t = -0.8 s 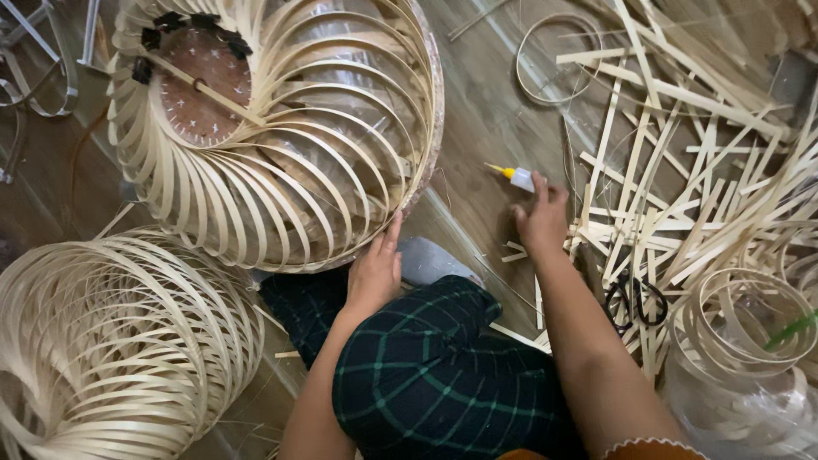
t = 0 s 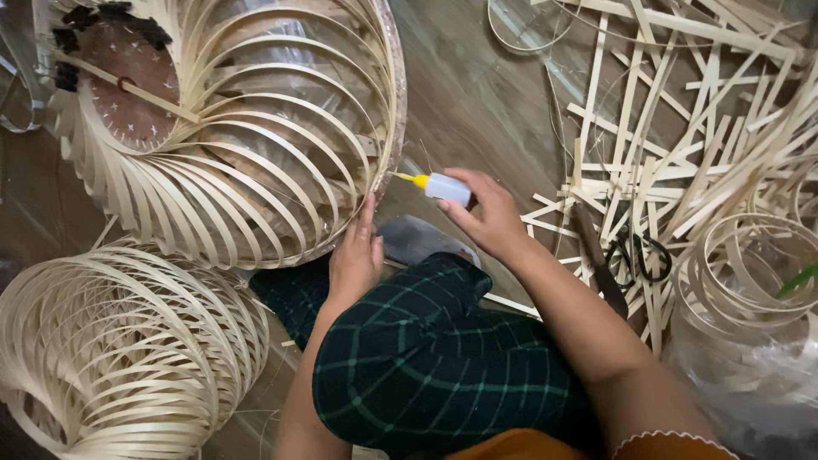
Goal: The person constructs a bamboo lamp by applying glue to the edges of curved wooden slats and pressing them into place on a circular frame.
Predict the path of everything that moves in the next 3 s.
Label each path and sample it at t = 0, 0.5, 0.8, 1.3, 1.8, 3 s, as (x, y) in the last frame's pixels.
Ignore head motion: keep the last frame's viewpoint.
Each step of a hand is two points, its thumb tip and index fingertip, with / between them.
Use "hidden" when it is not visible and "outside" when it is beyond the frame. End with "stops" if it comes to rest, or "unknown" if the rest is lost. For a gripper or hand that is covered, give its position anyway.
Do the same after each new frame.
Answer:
small glue bottle with yellow nozzle: (442, 188) (433, 189) (428, 199) (422, 201) (435, 199) (416, 213)
left hand: (379, 239)/(367, 192) (379, 242)/(367, 193) (379, 246)/(369, 204) (374, 251)/(359, 210) (367, 247)/(355, 213) (365, 253)/(356, 212)
right hand: (443, 203)/(448, 172) (431, 203)/(439, 173) (425, 215)/(432, 185) (418, 215)/(427, 187) (433, 213)/(438, 188) (415, 227)/(421, 199)

